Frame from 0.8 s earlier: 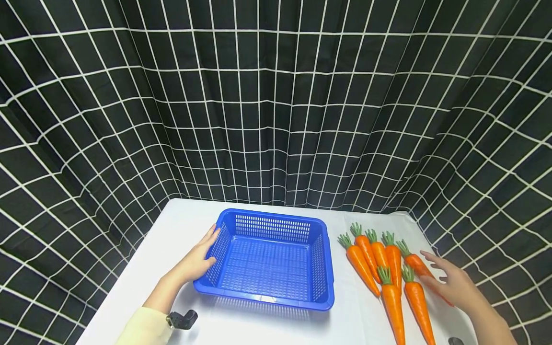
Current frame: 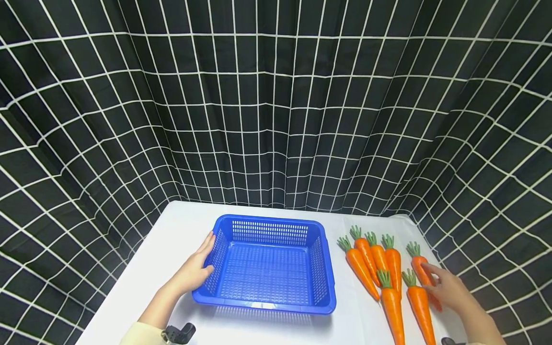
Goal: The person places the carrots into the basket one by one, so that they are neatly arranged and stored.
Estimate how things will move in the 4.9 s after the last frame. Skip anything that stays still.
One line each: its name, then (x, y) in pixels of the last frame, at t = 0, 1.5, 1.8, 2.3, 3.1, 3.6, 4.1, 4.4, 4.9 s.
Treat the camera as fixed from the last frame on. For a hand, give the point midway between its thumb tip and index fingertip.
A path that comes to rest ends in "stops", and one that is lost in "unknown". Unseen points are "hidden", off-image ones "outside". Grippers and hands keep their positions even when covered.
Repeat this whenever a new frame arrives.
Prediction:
orange carrot with green top: (425, 275) (410, 255) (401, 254) (382, 241) (345, 239) (330, 235) (311, 237) (299, 238) (286, 240)
right hand: (427, 276) (413, 250) (404, 246) (387, 232) (352, 226) (336, 223) (316, 224) (302, 226) (289, 227)

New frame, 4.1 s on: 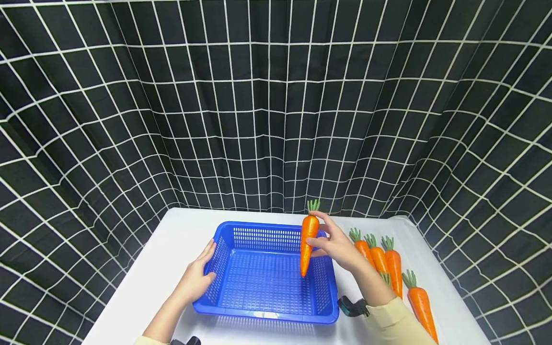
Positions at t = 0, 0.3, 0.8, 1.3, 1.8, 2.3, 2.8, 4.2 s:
orange carrot with green top: (308, 240) (296, 241) (283, 243) (271, 244) (257, 247) (241, 256) (230, 262) (233, 271)
right hand: (313, 227) (300, 229) (287, 230) (275, 232) (261, 234) (245, 244) (233, 251) (244, 248)

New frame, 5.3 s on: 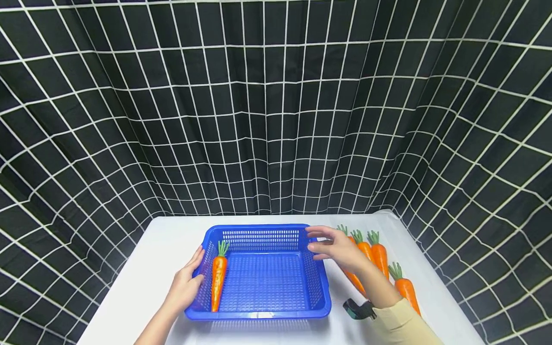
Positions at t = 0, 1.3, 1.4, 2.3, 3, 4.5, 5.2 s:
orange carrot with green top: (408, 296) (408, 296) (408, 296) (404, 298) (385, 271) (335, 245) (309, 244)
right hand: (313, 238) (404, 275) (403, 278) (403, 286) (389, 252) (339, 227) (314, 228)

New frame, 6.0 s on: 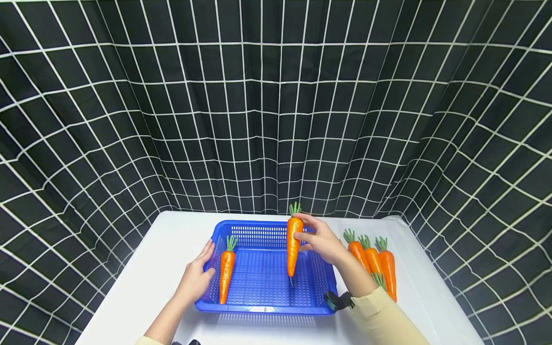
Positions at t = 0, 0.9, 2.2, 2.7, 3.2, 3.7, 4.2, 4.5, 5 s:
orange carrot with green top: (294, 241) (255, 248) (240, 271) stops
right hand: (299, 226) (258, 234) (244, 260) (249, 249) (258, 235) (282, 224) (310, 220) (327, 220) (357, 228)

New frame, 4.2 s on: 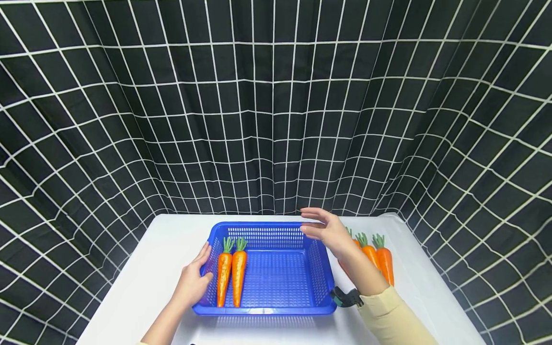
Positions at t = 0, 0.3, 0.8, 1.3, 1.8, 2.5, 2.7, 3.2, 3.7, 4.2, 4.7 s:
orange carrot with green top: (386, 265) (386, 265) (386, 265) (386, 265) (386, 265) (390, 266) (392, 261) (383, 246) (366, 241) (327, 234) (266, 254)
right hand: (307, 220) (323, 219) (353, 227) (387, 235) (393, 248) (391, 255) (396, 249) (388, 233) (372, 226) (334, 221) (270, 238)

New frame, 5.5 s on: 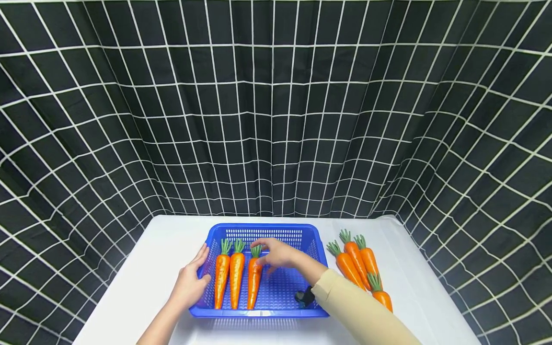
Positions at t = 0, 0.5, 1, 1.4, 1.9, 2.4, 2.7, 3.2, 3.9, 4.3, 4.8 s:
orange carrot with green top: (383, 301) (383, 301) (383, 301) (383, 312) (365, 281) (287, 247) (273, 265) (269, 278) (274, 278) stops
right hand: (259, 256) (301, 235) (369, 261) (381, 299) (363, 262) (290, 232) (273, 251) (270, 263) (306, 231) (364, 240) (373, 249)

